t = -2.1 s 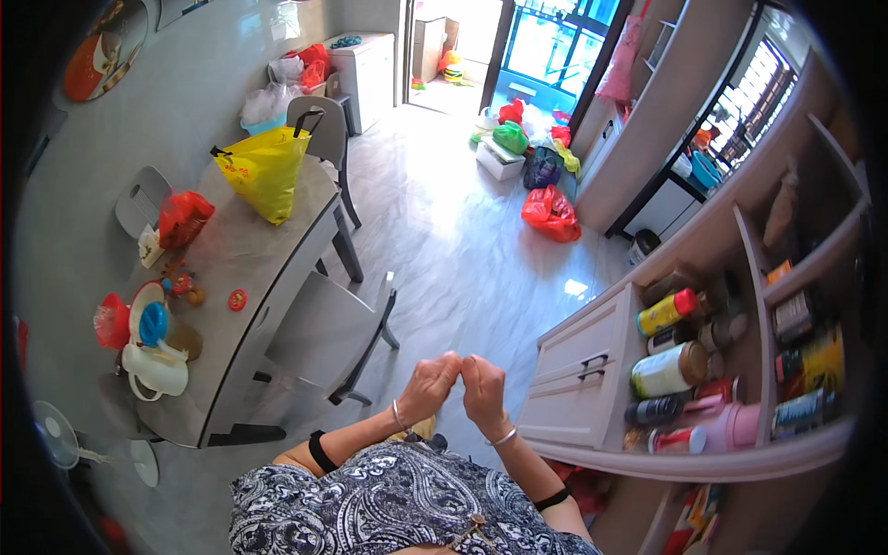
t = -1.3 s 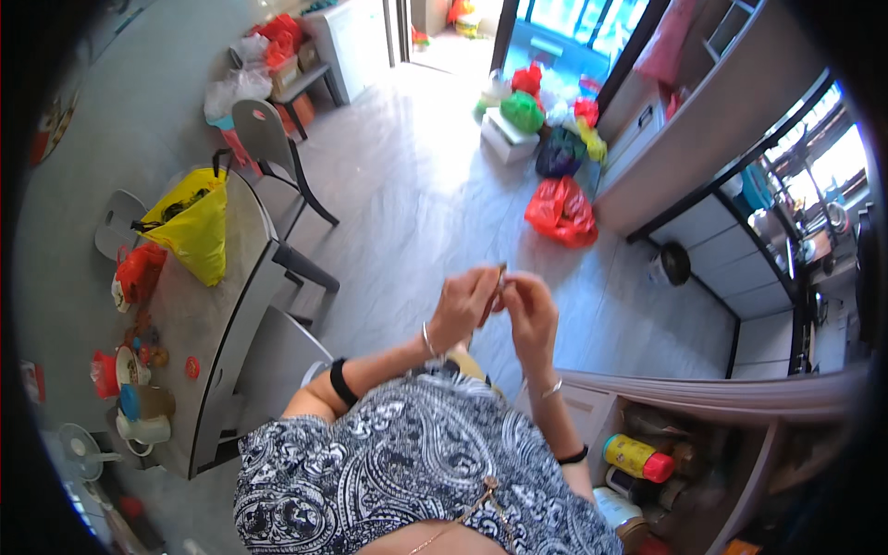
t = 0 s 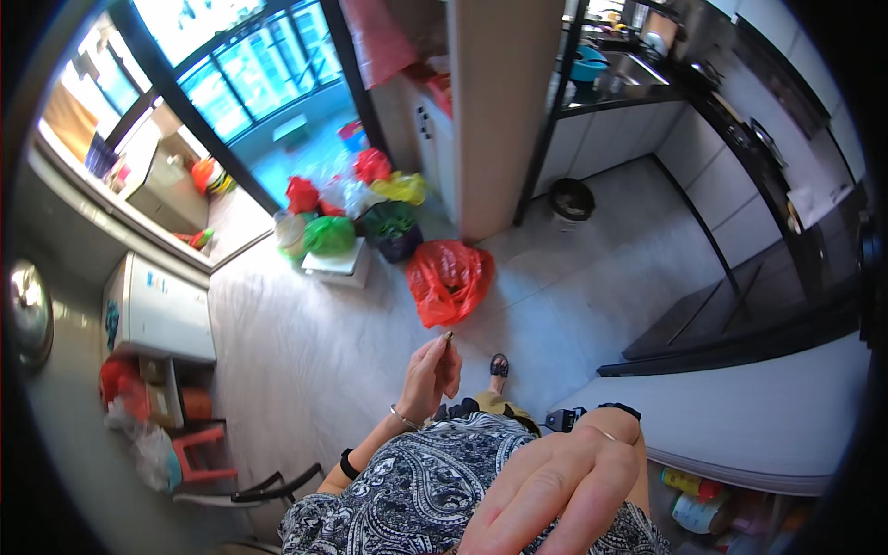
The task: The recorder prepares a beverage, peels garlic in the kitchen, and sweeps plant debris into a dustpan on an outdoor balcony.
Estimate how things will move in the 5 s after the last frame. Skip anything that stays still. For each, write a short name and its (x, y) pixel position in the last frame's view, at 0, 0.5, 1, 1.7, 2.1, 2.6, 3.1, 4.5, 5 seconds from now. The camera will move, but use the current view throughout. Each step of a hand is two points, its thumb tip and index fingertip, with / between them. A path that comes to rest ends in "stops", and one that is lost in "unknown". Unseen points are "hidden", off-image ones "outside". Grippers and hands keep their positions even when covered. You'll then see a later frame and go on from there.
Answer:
small brown garlic piece: (448, 336) (571, 221) (589, 136) (603, 90) (628, 77) (631, 53) (624, 37) (611, 62) (611, 67)
left hand: (440, 334)/(451, 356) (563, 215)/(570, 235) (584, 129)/(591, 142) (599, 88)/(608, 94) (622, 73)/(631, 79) (626, 50)/(631, 53) (625, 38)/(614, 33) (605, 57)/(609, 60) (604, 63)/(609, 65)
right hand: outside (796, 203)/(783, 184) (721, 33)/(710, 30) outside (698, 0)/(695, 2) (688, 2)/(687, 5) (630, 36)/(625, 36) (613, 65)/(611, 63) (611, 70)/(611, 76)

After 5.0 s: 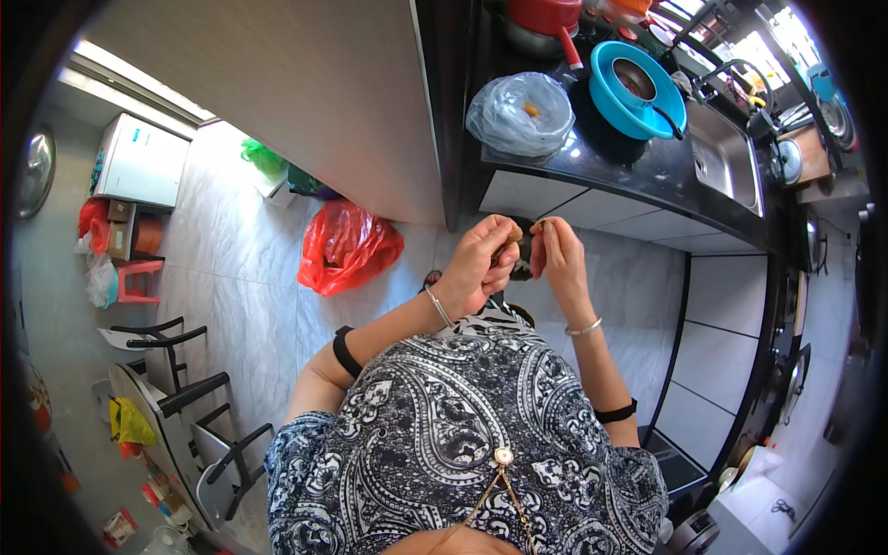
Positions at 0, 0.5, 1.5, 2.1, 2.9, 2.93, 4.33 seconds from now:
small brown garlic piece: (512, 236) (510, 247) (525, 251) (520, 256) (528, 241) (529, 243) (530, 251)
left hand: (504, 217)/(515, 228) (503, 232)/(517, 240) (514, 235)/(532, 237) (511, 232)/(510, 235) (522, 239)/(523, 234) (523, 240)/(525, 233) (531, 252)/(523, 243)
right hand: (548, 222)/(537, 231) (566, 232)/(566, 225) (575, 315)/(573, 308) (537, 267)/(536, 240) (533, 248)/(537, 233) (536, 246)/(540, 231) (530, 258)/(532, 253)

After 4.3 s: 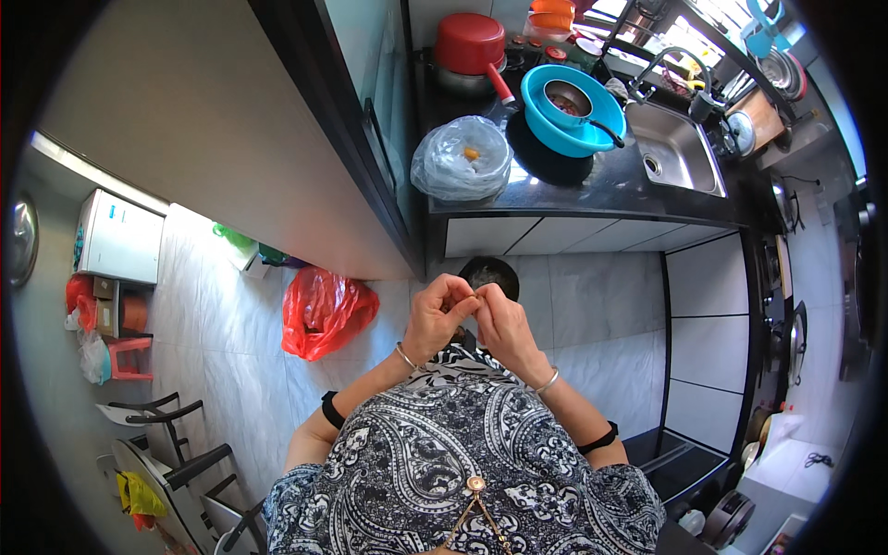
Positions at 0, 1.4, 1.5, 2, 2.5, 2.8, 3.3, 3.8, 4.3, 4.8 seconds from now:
left hand: (477, 296)/(468, 289) (478, 301)/(485, 286) (481, 302)/(489, 285) (483, 307)/(492, 293) (483, 298)/(492, 287) (450, 313)/(461, 312) (517, 542)/(566, 509) (498, 276)/(514, 277) (435, 284)/(448, 281) (301, 384)/(306, 378)
right hand: (477, 302)/(479, 297) (487, 307)/(489, 301) (492, 304)/(491, 294) (495, 313)/(490, 298) (524, 290)/(519, 282) (529, 270)/(525, 268) (520, 271)/(517, 265) (521, 281)/(499, 281) (519, 277)/(499, 278) (461, 300)/(458, 303)

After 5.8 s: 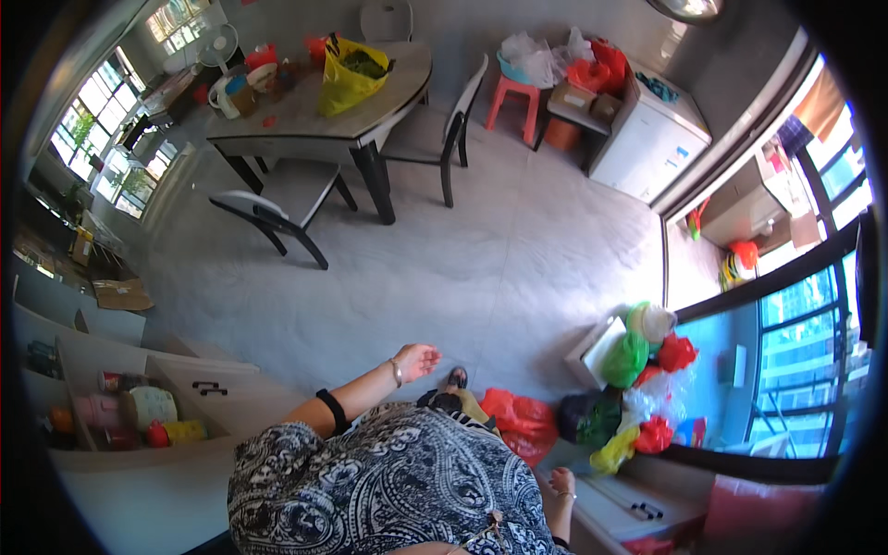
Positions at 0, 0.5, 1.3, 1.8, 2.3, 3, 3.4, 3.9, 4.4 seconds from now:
grey dining chair with dark legs: (444, 128) (444, 128) (444, 128) (450, 126) (483, 129) (500, 134) (510, 123) (513, 106) (513, 106)
left hand: (433, 346)/(437, 348) (402, 266)/(404, 268) (449, 121)/(450, 155) (454, 142)/(458, 142) (503, 148)/(504, 151) (534, 165)/(538, 171) (525, 144)/(537, 155) (504, 156)/(510, 156) (553, 174)/(555, 177)
right hand: (550, 473)/(550, 474) (541, 197)/(540, 194) (489, 85)/(489, 95) (479, 90)/(483, 93) (521, 92)/(522, 95) (550, 111)/(549, 114) (551, 112)/(548, 115) (578, 159)/(580, 171) (629, 279)/(630, 289)

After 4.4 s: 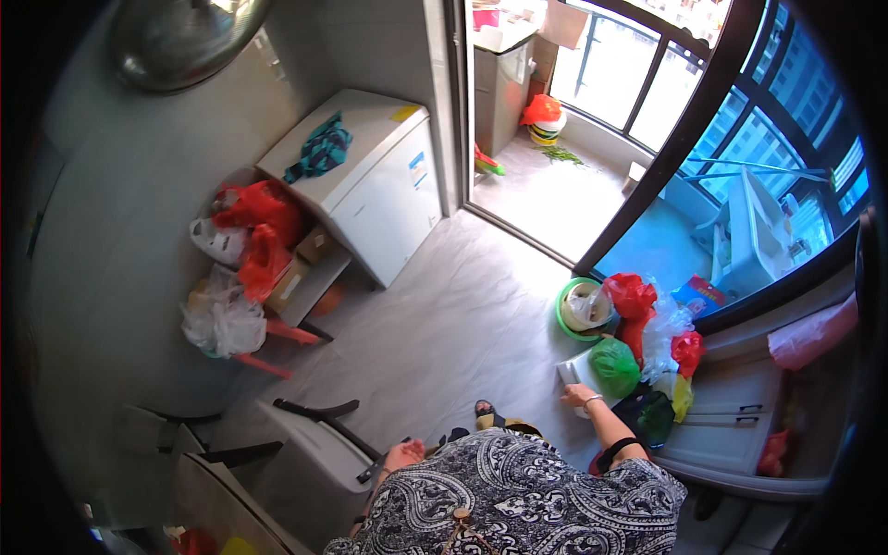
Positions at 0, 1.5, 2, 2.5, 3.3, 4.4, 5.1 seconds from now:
broom with red and green bristles: (484, 162) (484, 162) (484, 162) (433, 145) (464, 134) (586, 110) (612, 119)
left hand: (410, 440)/(415, 439) (513, 101)/(495, 105) (431, 88)/(432, 91) (410, 99)/(403, 107) (481, 84)/(479, 88) (620, 71)/(617, 74) (611, 76)/(608, 78)
right hand: (559, 395)/(565, 391) (593, 195)/(593, 192) (596, 168)/(598, 170) (603, 155)/(605, 158) (586, 127)/(586, 129) (642, 184)/(639, 185) (633, 193)/(632, 200)

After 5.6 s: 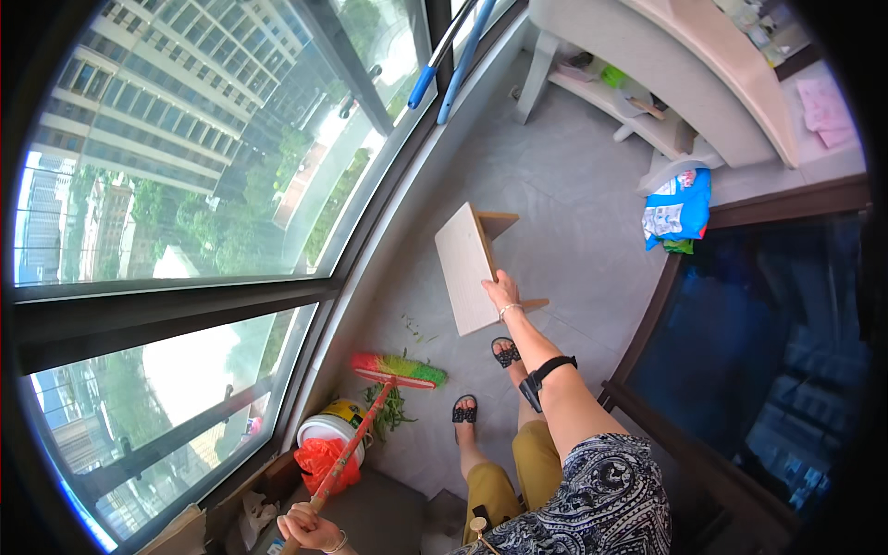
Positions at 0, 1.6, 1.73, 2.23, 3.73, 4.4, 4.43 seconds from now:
broom with red and green bristles: (354, 444) (647, 520) (660, 522) (719, 509) (802, 453) (799, 473) (798, 474)
small wooden stool: (472, 266) outside outside outside (764, 525) (719, 552) (717, 552)
left hand: (289, 509)/(305, 521) outside outside (727, 541)/(724, 541) (806, 476)/(809, 473) (795, 500)/(797, 497) (794, 502)/(796, 499)
right hand: (492, 278)/(502, 275) outside outside outside (755, 531)/(754, 529) (721, 548)/(716, 548) (719, 548)/(714, 548)

